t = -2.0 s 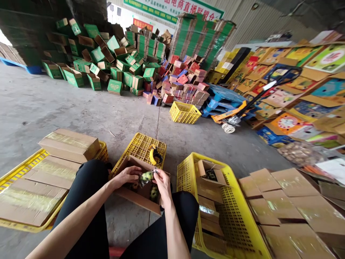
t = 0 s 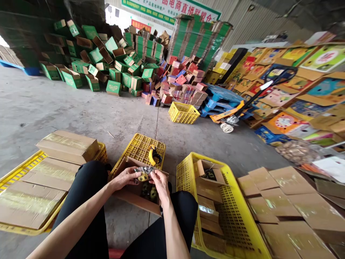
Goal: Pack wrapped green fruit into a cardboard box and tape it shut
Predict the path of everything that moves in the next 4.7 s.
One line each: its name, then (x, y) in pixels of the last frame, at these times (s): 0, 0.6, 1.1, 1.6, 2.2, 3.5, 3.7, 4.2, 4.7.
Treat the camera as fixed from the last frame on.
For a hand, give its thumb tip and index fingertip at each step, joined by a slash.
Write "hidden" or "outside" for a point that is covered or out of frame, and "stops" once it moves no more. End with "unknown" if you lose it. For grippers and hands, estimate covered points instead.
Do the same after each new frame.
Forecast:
plastic-wrapped green fruit: (143, 174) (144, 175) (144, 173) (143, 173) (143, 174) (138, 185) hidden hidden hidden
plastic-wrapped green fruit: hidden hidden hidden hidden hidden hidden (138, 181) (143, 176) (144, 177)
right hand: (151, 171)/(149, 173) (152, 170)/(151, 171) (154, 170)/(152, 169) (151, 174)/(149, 171) (154, 171)/(154, 169) (145, 183)/(141, 179) (143, 178)/(142, 175) (151, 171)/(150, 172) (150, 171)/(150, 171)

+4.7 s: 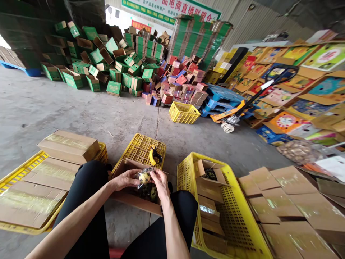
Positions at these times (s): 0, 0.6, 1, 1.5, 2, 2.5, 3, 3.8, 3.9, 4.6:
plastic-wrapped green fruit: (144, 177) (144, 173) (142, 174) (143, 174) (143, 174) (142, 175) (142, 173) (141, 174) (141, 174) (130, 181)
left hand: (140, 182)/(145, 174) (139, 176)/(138, 175) (140, 177)/(142, 172) (138, 175)/(142, 169) (138, 174)/(139, 169) (139, 177)/(142, 168) (139, 177)/(141, 169) (138, 174)/(140, 169) (138, 175)/(141, 169) (132, 183)/(131, 175)

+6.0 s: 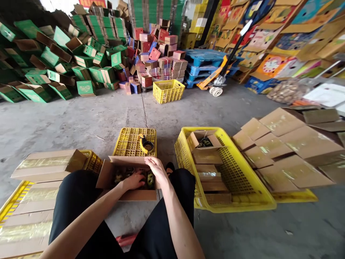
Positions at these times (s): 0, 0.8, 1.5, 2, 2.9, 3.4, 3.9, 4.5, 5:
open brown cardboard box: (130, 178) (130, 177) (123, 167) (128, 164) (129, 169) stops
plastic-wrapped green fruit: (150, 178) (150, 178) (150, 178) (150, 178) hidden hidden (140, 165) (141, 165) hidden
left hand: (142, 183)/(144, 180) (104, 172)/(102, 158) (108, 156)/(114, 152) (111, 158)/(118, 151) (125, 162)/(130, 160) (128, 176)/(134, 167) (126, 178)/(133, 167) (132, 164)/(131, 162) (126, 180)/(129, 173)
right hand: (145, 158)/(144, 158) (157, 163)/(152, 154) (126, 166)/(122, 164) (121, 175)/(115, 173) (147, 173)/(144, 164) (144, 165)/(139, 165) (147, 161)/(143, 161) (146, 162)/(142, 163) (143, 172)/(138, 170)

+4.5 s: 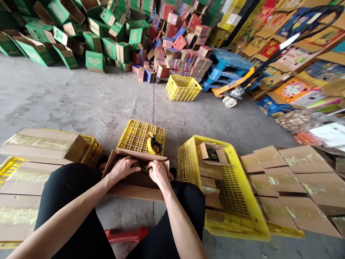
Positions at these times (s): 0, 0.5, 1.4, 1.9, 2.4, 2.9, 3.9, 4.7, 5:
plastic-wrapped green fruit: (146, 169) hidden hidden hidden hidden (153, 171) (148, 170) (144, 177) hidden
left hand: (137, 167)/(136, 163) (128, 181)/(131, 173) (128, 168)/(132, 165) (129, 171)/(132, 165) (125, 173)/(130, 166) (128, 167)/(133, 165) (128, 169)/(130, 167) (126, 172)/(132, 170) (126, 172)/(135, 173)
right hand: (153, 168)/(149, 168) (148, 177)/(143, 173) (145, 176)/(139, 174) (155, 174)/(150, 173) (155, 172)/(151, 171) (139, 180)/(139, 182) (151, 167)/(149, 167) (146, 177)/(142, 173) (142, 182)/(137, 168)

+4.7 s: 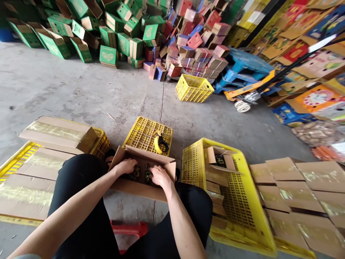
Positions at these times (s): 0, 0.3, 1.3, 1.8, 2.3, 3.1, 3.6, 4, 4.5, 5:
plastic-wrapped green fruit: (149, 175) hidden hidden hidden hidden (159, 181) stops
right hand: (151, 175)/(148, 171) (147, 180)/(143, 166) (151, 176)/(148, 174) (160, 171)/(156, 170) (152, 172)/(150, 171) (158, 170)/(153, 167) (174, 180)/(181, 170) (174, 182)/(177, 173) (171, 188)/(176, 173) (173, 189)/(174, 173)

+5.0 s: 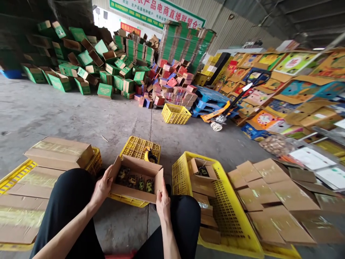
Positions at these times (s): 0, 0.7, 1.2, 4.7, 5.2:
left hand: (112, 178)/(113, 166) (115, 178)/(120, 168) (115, 179)/(121, 170) unknown
right hand: (160, 190)/(161, 177) (157, 189)/(157, 177) (156, 187)/(156, 177) (150, 187)/(150, 182) (149, 188)/(149, 183)

